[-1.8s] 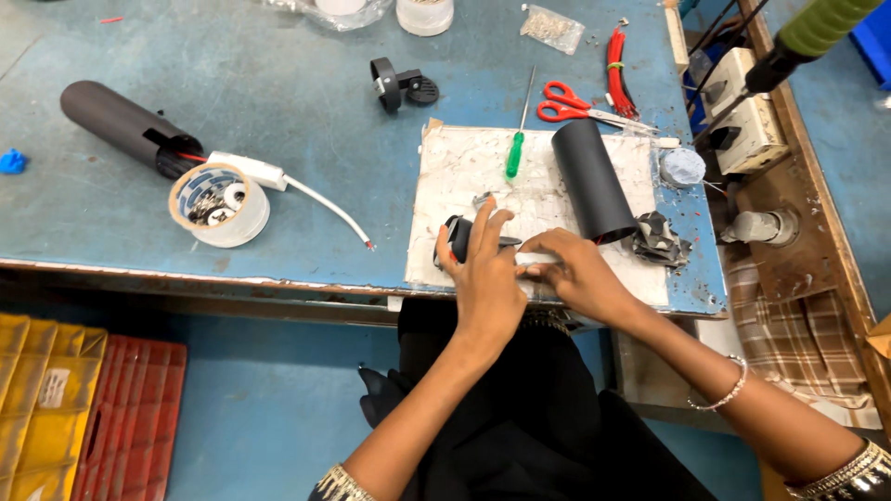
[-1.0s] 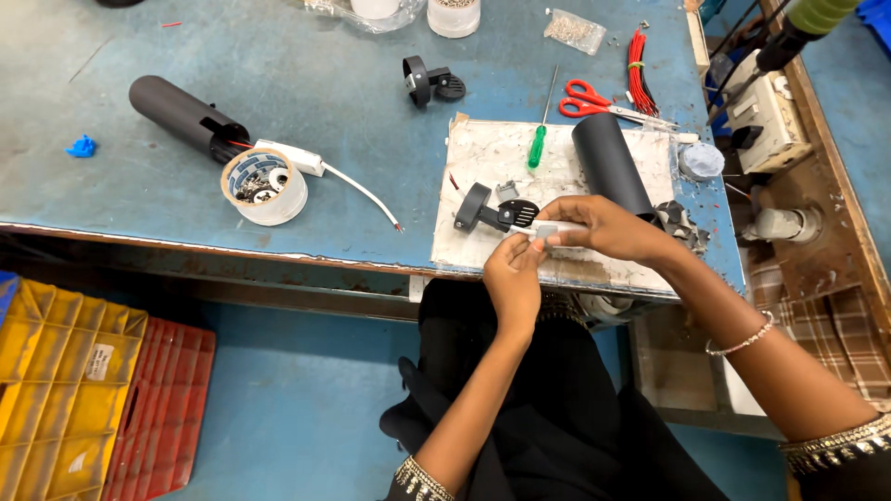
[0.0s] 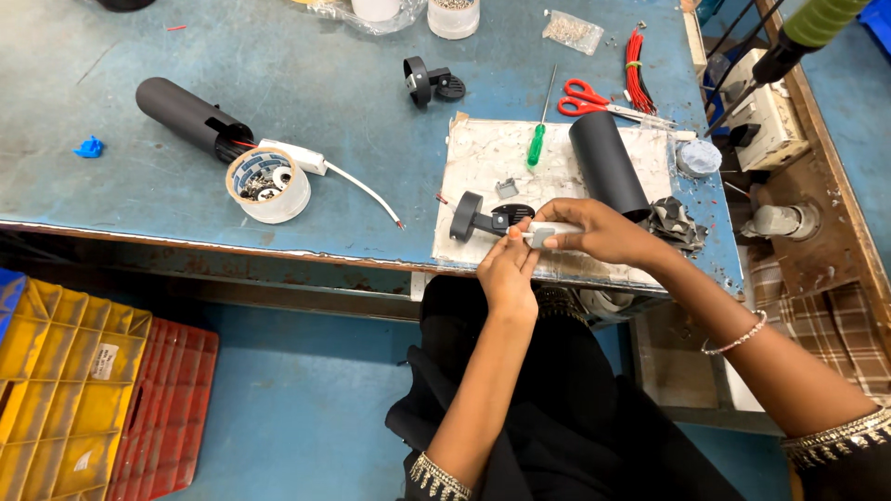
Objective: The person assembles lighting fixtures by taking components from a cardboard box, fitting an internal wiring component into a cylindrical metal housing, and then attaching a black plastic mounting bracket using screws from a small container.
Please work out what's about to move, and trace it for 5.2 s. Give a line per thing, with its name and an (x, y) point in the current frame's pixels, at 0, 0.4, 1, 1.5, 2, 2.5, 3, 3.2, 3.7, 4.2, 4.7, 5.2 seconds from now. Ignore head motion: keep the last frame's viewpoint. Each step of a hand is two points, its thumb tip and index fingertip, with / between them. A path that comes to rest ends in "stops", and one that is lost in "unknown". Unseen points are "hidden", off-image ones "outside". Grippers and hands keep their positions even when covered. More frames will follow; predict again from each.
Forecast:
black mounting bracket with wired grey driver: (500, 224) (511, 207) (547, 70) outside outside outside hidden hidden hidden hidden hidden hidden
black cylindrical housing: (608, 167) (610, 172) (615, 114) outside outside outside hidden hidden hidden hidden hidden hidden
slotted black housing with white driver and cable: (195, 120) (195, 120) (195, 120) (195, 120) (195, 120) (195, 120) (195, 120) (195, 120) (193, 108) (224, 77) (304, 77) (319, 65)
left hand: (514, 229)/(524, 224) (497, 228)/(509, 220) (486, 142)/(499, 145) outside (520, 6)/(515, 18) (513, 174)/(517, 181) (485, 210)/(485, 209) (476, 201)/(481, 202) (214, 88)/(156, 125) (222, 51)/(233, 63) (319, 58)/(305, 84) (400, 95)/(431, 62)
right hand: (547, 246)/(535, 227) (606, 182)/(612, 158) (613, 113)/(632, 101) outside outside (695, 227)/(649, 167) (622, 452)/(550, 409) (615, 455)/(528, 411) (535, 233)/(528, 227) (536, 230)/(528, 227) (534, 234)/(526, 228) (527, 228)/(521, 222)

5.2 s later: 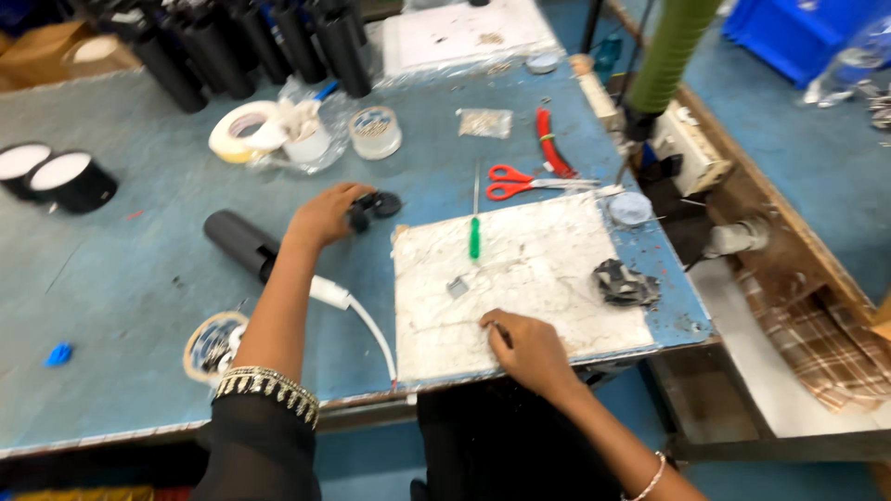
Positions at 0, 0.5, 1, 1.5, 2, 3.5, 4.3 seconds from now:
black mounting bracket: (370, 209) (400, 209) (519, 322) (528, 339) (536, 333) (530, 334) (549, 336)
left hand: (349, 228)/(370, 193) (411, 209)/(385, 200) (536, 319)/(506, 316) (539, 343)/(522, 321) (544, 342)/(543, 323) (534, 341)/(505, 323) (553, 337)/(518, 322)
right hand: (491, 329)/(485, 324) (490, 326)/(483, 319) (523, 346)/(535, 317) (533, 352)/(541, 337) (538, 359)/(551, 340) (554, 406)/(557, 396) (528, 475)/(524, 436)

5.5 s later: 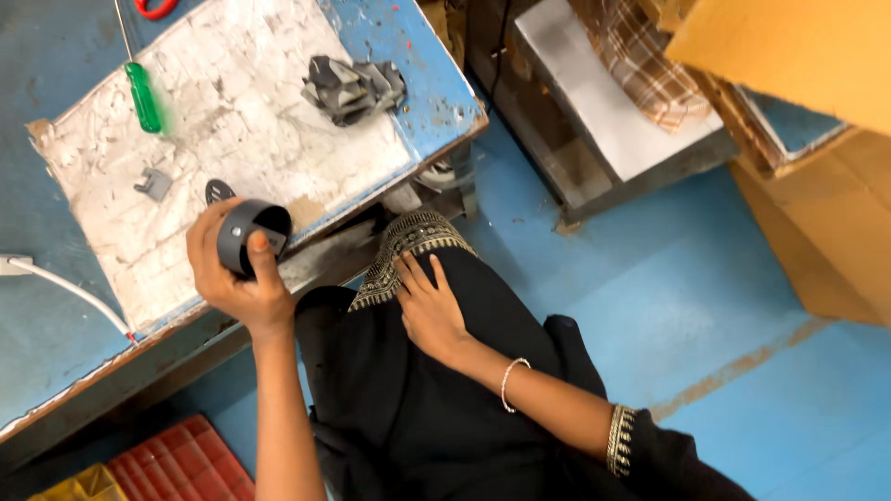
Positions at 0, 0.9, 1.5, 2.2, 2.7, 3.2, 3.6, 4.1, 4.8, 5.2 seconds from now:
black mounting bracket: (246, 230) (232, 230) (180, 264) (113, 218) (144, 216) stops
round container of screws and washers: outside outside outside outside (198, 431) (236, 468) (265, 440) (271, 430) (274, 428) (304, 411)
left hand: (263, 230)/(246, 213) (269, 229)/(240, 214) (240, 249)/(193, 225) (190, 233)/(174, 216) (119, 413)/(201, 308) (151, 420)/(246, 337) (180, 395)/(268, 327) (185, 385)/(266, 326) (176, 393)/(260, 334) (215, 378)/(276, 341)
right hand: (407, 318)/(400, 289) (419, 291)/(422, 281) (285, 304)/(292, 284) outside (246, 392)/(231, 320) outside/(233, 465) (231, 474)/(226, 437) (219, 446)/(218, 415) (233, 483)/(216, 457) (258, 477)/(246, 451)

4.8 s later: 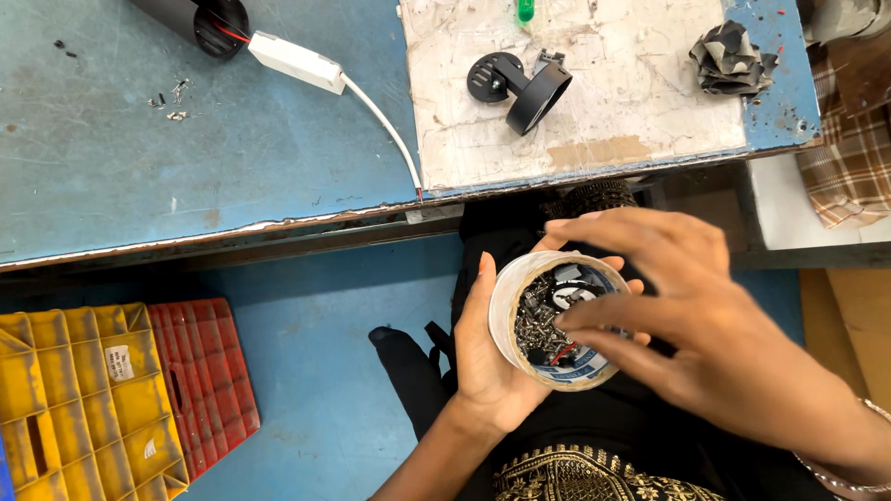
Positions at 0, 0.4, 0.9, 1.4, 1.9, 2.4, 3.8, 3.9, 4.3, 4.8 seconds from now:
black mounting bracket: (521, 90) (521, 90) (521, 90) (521, 90) (524, 77) (553, 77) (536, 89) stops
round container of screws and washers: (562, 321) (564, 319) (501, 230) (429, 107) stops
small screw: hidden hidden (649, 176) (565, 66) (557, 91) (579, 102) (549, 100) stops
left hand: (478, 257)/(571, 234) (488, 260)/(564, 247) (414, 215)/(474, 182) (405, 93)/(380, 72) (555, 110)/(563, 54) (574, 112)/(576, 73) (523, 134)/(527, 124) (523, 134)/(527, 126) (537, 133)/(530, 123) (542, 129)/(531, 120)
right hand: (583, 349)/(578, 320) (563, 357)/(557, 330) (662, 186)/(675, 173) (577, 72)/(577, 62) (573, 103)/(571, 89) (593, 117)/(596, 101) (566, 110)/(565, 92) (567, 111)/(567, 92) (564, 107)/(561, 89) (561, 106)/(555, 88)

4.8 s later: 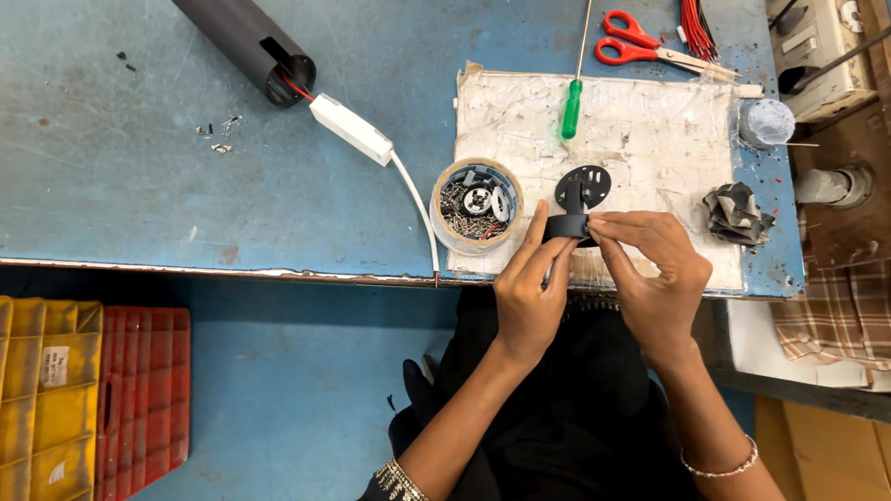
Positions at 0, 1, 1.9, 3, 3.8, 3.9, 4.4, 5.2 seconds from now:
black mounting bracket: (576, 209) (576, 208) (575, 208) (614, 221) stops
round container of screws and washers: (476, 206) (476, 206) (476, 206) (476, 206) (531, 355) (554, 398) (584, 444) (577, 458)
left hand: (573, 245)/(565, 235) (569, 245)/(566, 232) (569, 243)/(568, 231) (531, 273)/(425, 218) (553, 397)/(485, 311) (572, 455)/(517, 354) outside/(564, 391) outside/(544, 402)
right hand: (597, 234)/(597, 220) (601, 234)/(598, 220) (606, 234)/(603, 217) (568, 212)/(568, 194) (583, 384)/(572, 341) (582, 432)/(573, 379) (591, 488)/(572, 452) outside

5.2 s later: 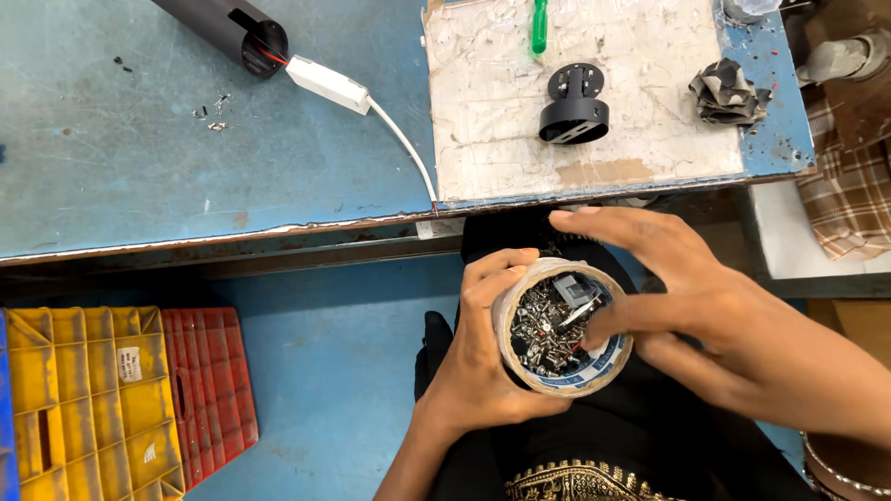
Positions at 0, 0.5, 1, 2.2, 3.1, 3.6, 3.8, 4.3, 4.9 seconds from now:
round container of screws and washers: (562, 328) (563, 325) (570, 325) (571, 306) (568, 309) (571, 314) (576, 318) (577, 314) (573, 307)
left hand: (577, 394)/(518, 278) (580, 385)/(522, 277) (587, 386)/(528, 274) (595, 365)/(534, 253) (595, 366)/(532, 262) (597, 373)/(537, 266) (599, 377)/(546, 266) (596, 373)/(539, 262) (608, 362)/(538, 255)
right hand: (631, 346)/(597, 352) (606, 370)/(586, 339) (649, 349)/(594, 325) (609, 331)/(597, 302) (604, 341)/(612, 321) (585, 350)/(594, 321) (574, 359)/(572, 326) (667, 324)/(635, 309) (573, 364)/(578, 275)

